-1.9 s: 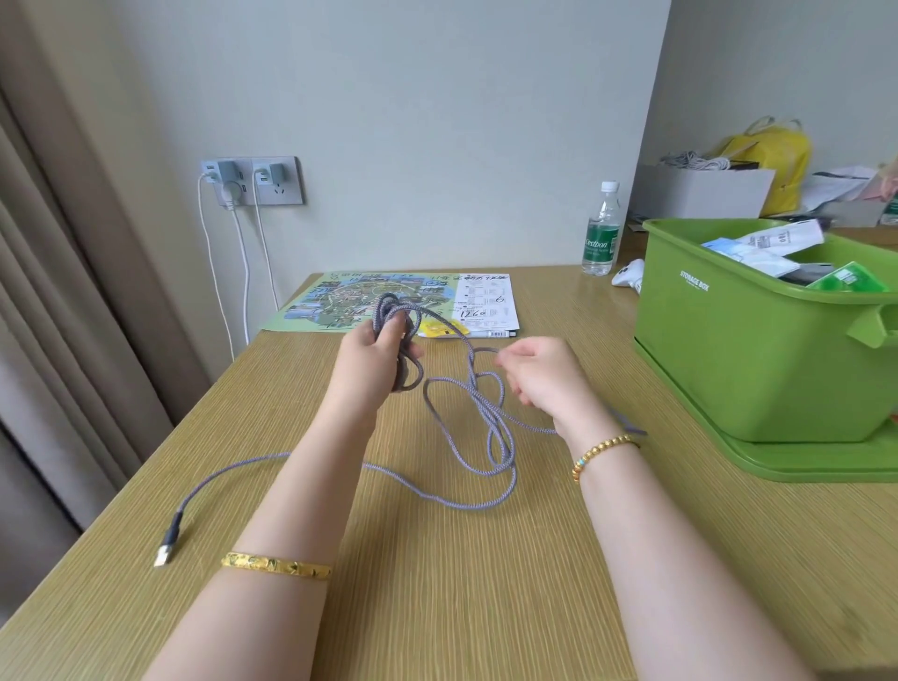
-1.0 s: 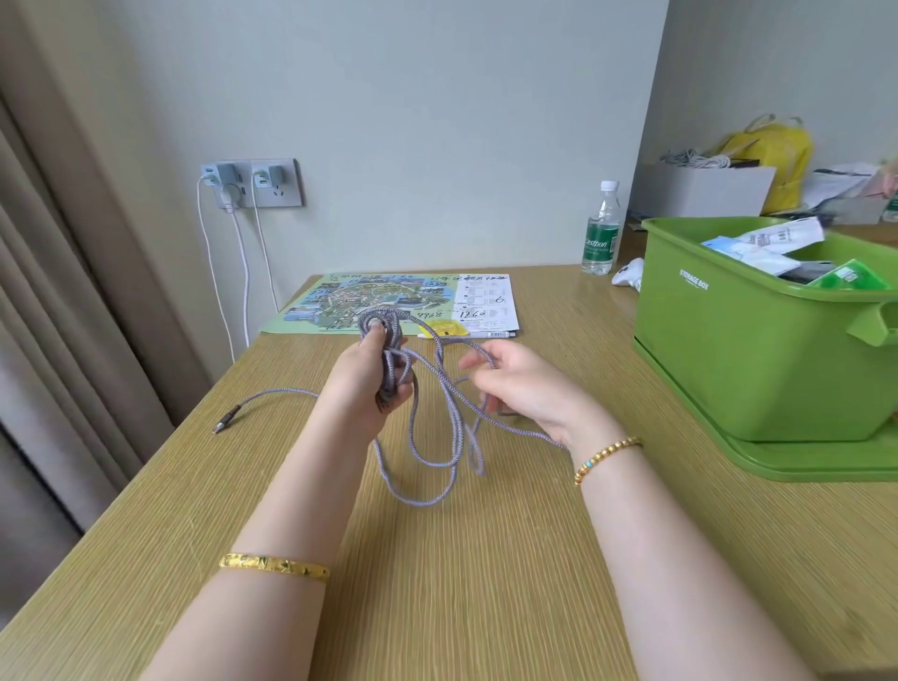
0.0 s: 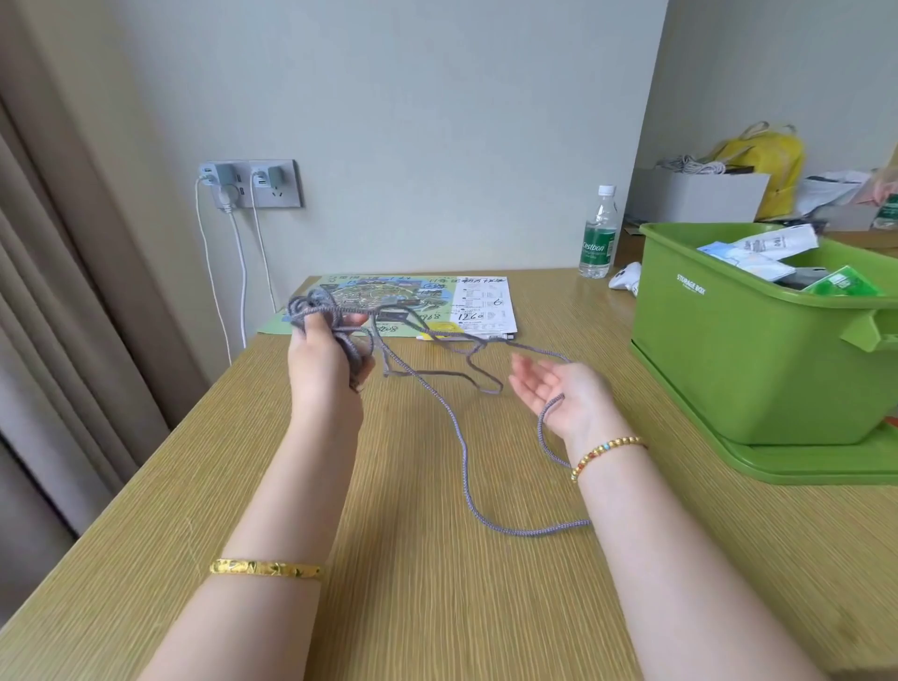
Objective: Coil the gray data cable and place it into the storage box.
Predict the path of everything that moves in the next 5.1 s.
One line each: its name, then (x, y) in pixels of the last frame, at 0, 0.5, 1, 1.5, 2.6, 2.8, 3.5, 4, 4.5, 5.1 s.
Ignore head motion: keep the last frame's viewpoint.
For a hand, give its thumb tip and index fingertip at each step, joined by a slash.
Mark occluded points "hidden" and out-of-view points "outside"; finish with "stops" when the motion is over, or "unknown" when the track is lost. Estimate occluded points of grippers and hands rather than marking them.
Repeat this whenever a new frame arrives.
gray braided data cable: (344, 334) (390, 348) (422, 360) (430, 373) (403, 338) (403, 340) (383, 344) (376, 341) (356, 339) (416, 351)
left hand: (320, 315)/(345, 311) (368, 311)/(386, 326) (422, 329)/(445, 355) (432, 347)/(451, 377) (393, 318)/(398, 345) (392, 319)/(395, 351) (366, 300)/(401, 318) (347, 295)/(368, 312) (333, 295)/(341, 325) (459, 378)/(414, 357)
right hand: (541, 374)/(531, 359) (457, 375)/(443, 361) (551, 365)/(536, 359) (489, 361)/(480, 368) (516, 324)/(513, 309) (415, 371)/(427, 399) (479, 343)/(469, 370) (434, 405)/(449, 426) (457, 354)/(459, 367) (461, 350)/(443, 362)

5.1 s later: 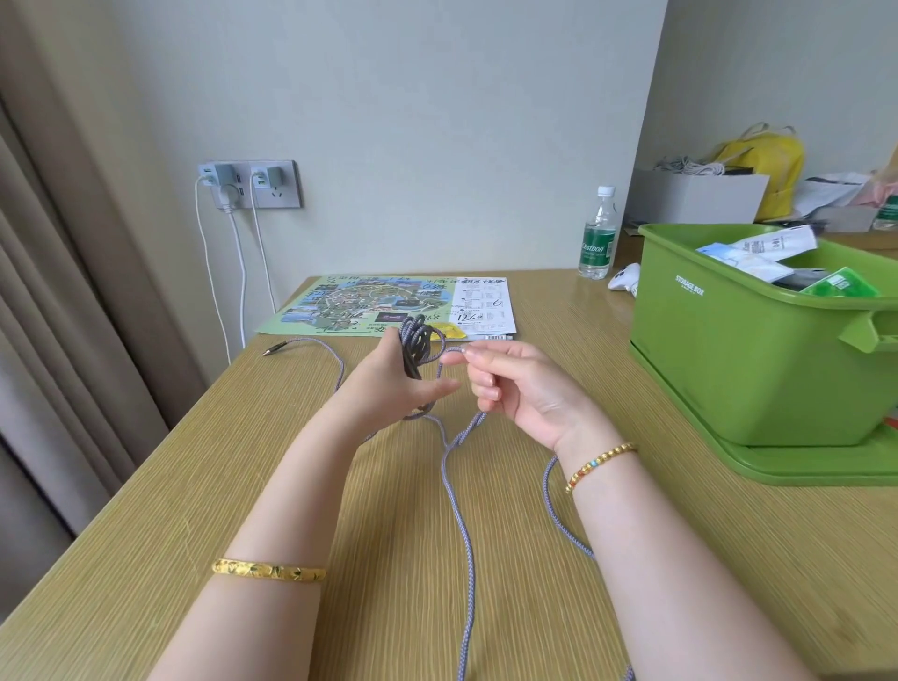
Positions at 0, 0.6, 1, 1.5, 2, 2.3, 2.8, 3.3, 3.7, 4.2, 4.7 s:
gray braided data cable: (414, 351) (456, 357) (398, 343) (388, 346) (367, 332) (431, 397) (433, 416) (408, 399) (409, 402) (434, 412) (373, 375)
left hand: (457, 379)/(413, 358) (452, 344)/(457, 364) (382, 316)/(397, 339) (380, 305)/(399, 320) (366, 297)/(381, 311) (427, 377)/(430, 401) (431, 403)/(437, 420) (402, 383)/(399, 394) (405, 385)/(410, 401) (434, 393)/(434, 413) (373, 358)/(389, 369)
right hand: (459, 351)/(441, 362) (472, 326)/(487, 336) (441, 410)/(447, 406) (469, 395)/(459, 406) (533, 383)/(520, 398) (545, 375)/(536, 389) (505, 393)/(482, 364) (514, 346)/(497, 358) (539, 389)/(555, 335) (467, 395)/(471, 409) (548, 374)/(543, 358)

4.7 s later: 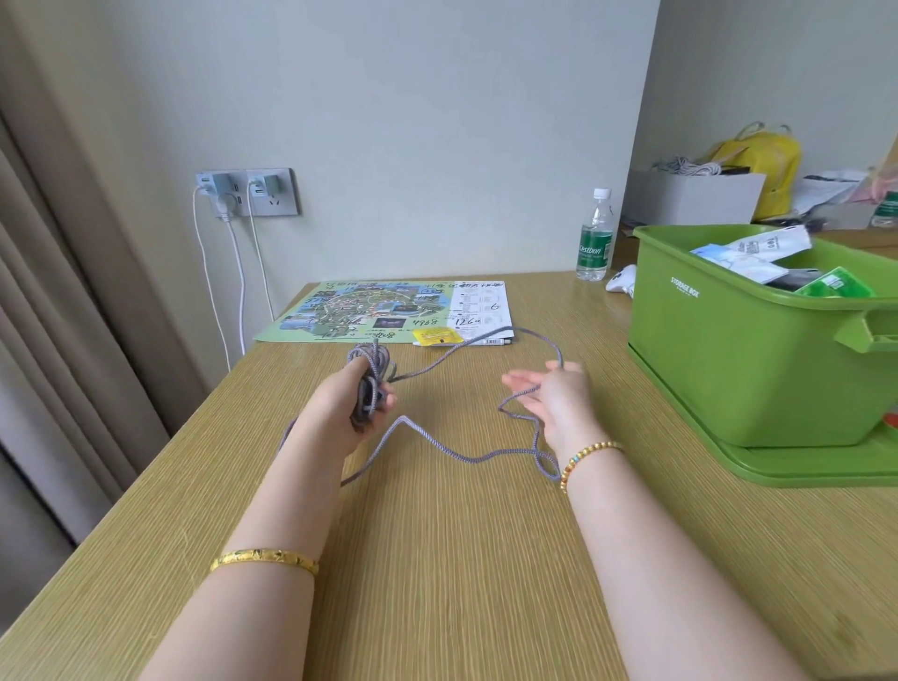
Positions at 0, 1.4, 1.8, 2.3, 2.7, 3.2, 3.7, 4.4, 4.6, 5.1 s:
gray braided data cable: (370, 382) (388, 388) (398, 364) (414, 370) (392, 391) (410, 372) (442, 373) (433, 396) (435, 407) (380, 354)
left hand: (370, 364)/(385, 375) (379, 376)/(388, 388) (382, 333)/(396, 353) (406, 342)/(419, 357) (384, 369)/(394, 382) (395, 346)/(401, 363) (439, 352)/(447, 374) (446, 359)/(461, 400) (453, 378)/(462, 402) (366, 306)/(399, 328)
right hand: (544, 377)/(540, 362) (501, 331)/(505, 345) (533, 352)/(514, 345) (493, 346)/(475, 307) (507, 312)/(491, 332) (496, 334)/(499, 313) (461, 336)/(458, 349) (451, 368)/(432, 360) (448, 370)/(436, 370) (480, 333)/(469, 352)

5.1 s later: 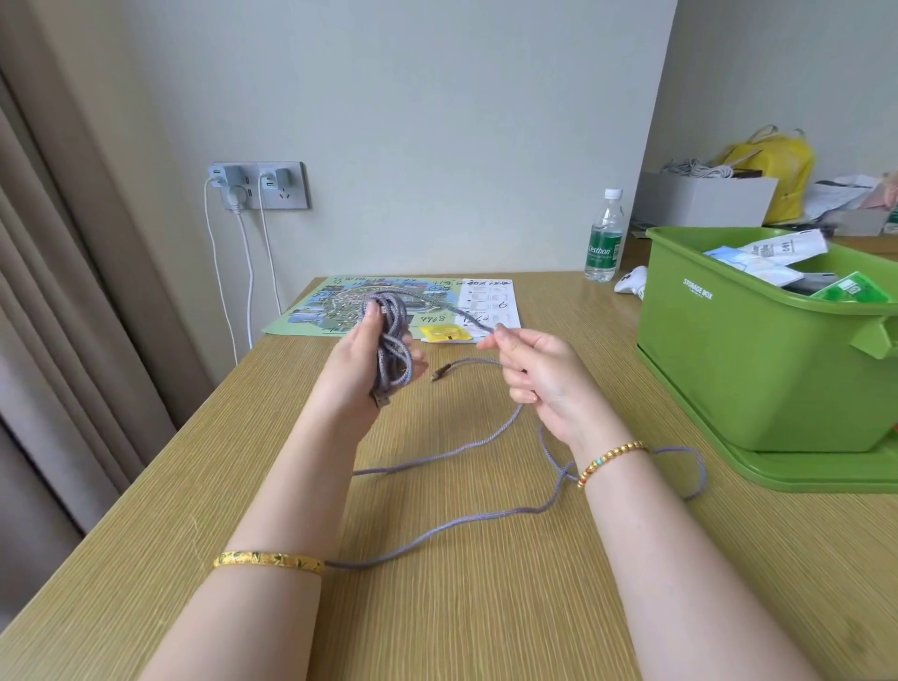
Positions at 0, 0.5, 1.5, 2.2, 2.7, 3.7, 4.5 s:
gray braided data cable: (391, 348) (409, 358) (456, 387) (420, 354) (403, 352) (465, 395) (383, 348)
left hand: (378, 300)/(410, 323) (378, 308)/(398, 322) (481, 384)/(477, 400) (410, 318)/(442, 336) (378, 313)/(401, 325) (476, 390)/(483, 400) (356, 310)/(400, 316)
right hand: (491, 330)/(481, 349) (432, 402)/(450, 439) (487, 337)/(479, 357) (487, 347)/(479, 356) (438, 406)/(440, 431) (477, 338)/(492, 358) (456, 370)/(461, 405)

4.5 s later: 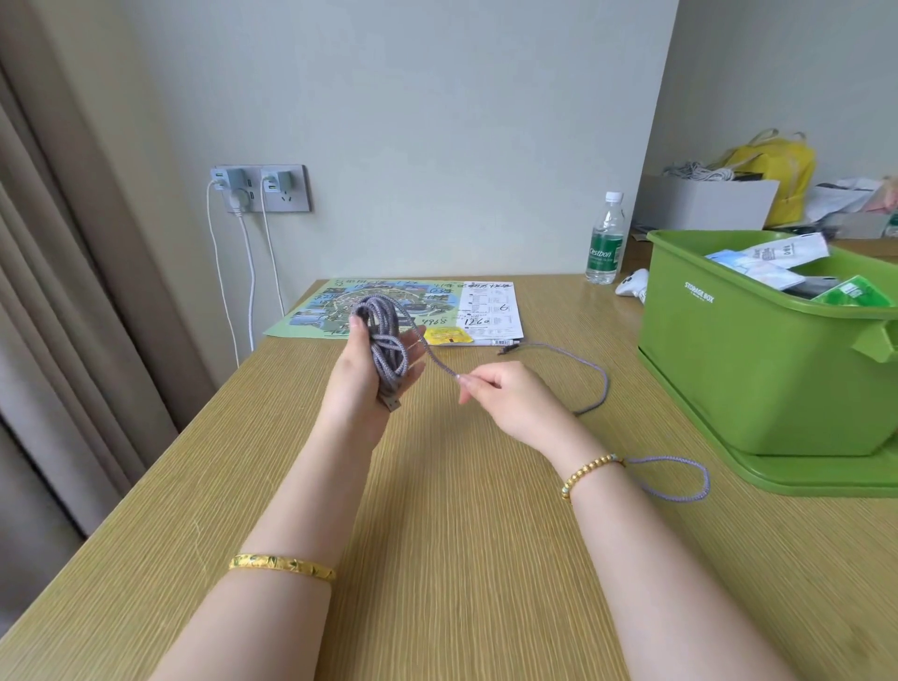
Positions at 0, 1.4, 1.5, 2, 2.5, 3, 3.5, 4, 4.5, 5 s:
gray braided data cable: (384, 351) (456, 393) (445, 387) (462, 353) (394, 362) (413, 363) (398, 338) (393, 345) (410, 341) (394, 346)
left hand: (358, 313)/(401, 319) (461, 373)/(458, 396) (450, 361)/(448, 388) (456, 340)/(441, 367) (380, 331)/(386, 363) (406, 331)/(424, 354) (388, 295)/(417, 304) (377, 309)/(414, 322) (408, 304)/(428, 324) (373, 307)/(410, 319)
right hand: (458, 373)/(462, 408) (475, 350)/(481, 357) (466, 358)/(474, 371) (505, 361)/(501, 341) (484, 356)/(456, 345) (461, 380)/(439, 377) (486, 399)/(469, 401) (452, 369)/(438, 357) (478, 398)/(468, 420) (426, 389)/(427, 397)

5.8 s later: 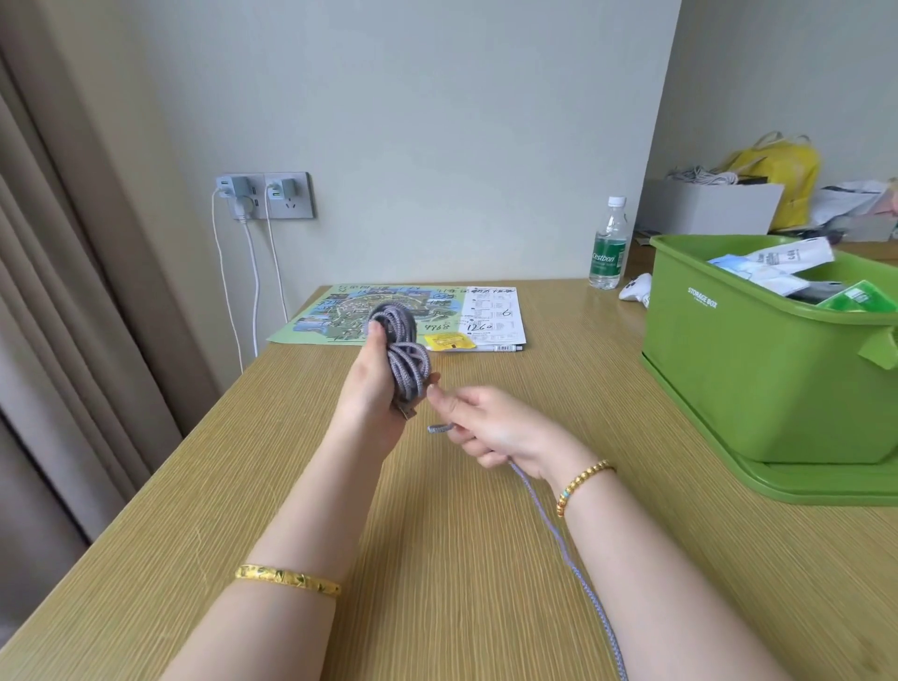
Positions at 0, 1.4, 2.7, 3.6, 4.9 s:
gray braided data cable: (404, 357) (454, 406) (410, 358) (444, 397) (412, 382)
left hand: (378, 318)/(418, 332) (473, 416)/(474, 408) (383, 327)/(417, 340) (441, 358)/(440, 386) (393, 359)/(398, 374)
right hand: (422, 388)/(448, 418) (464, 359)/(482, 380) (447, 415)/(440, 442) (479, 352)/(474, 383) (432, 394)/(446, 422)

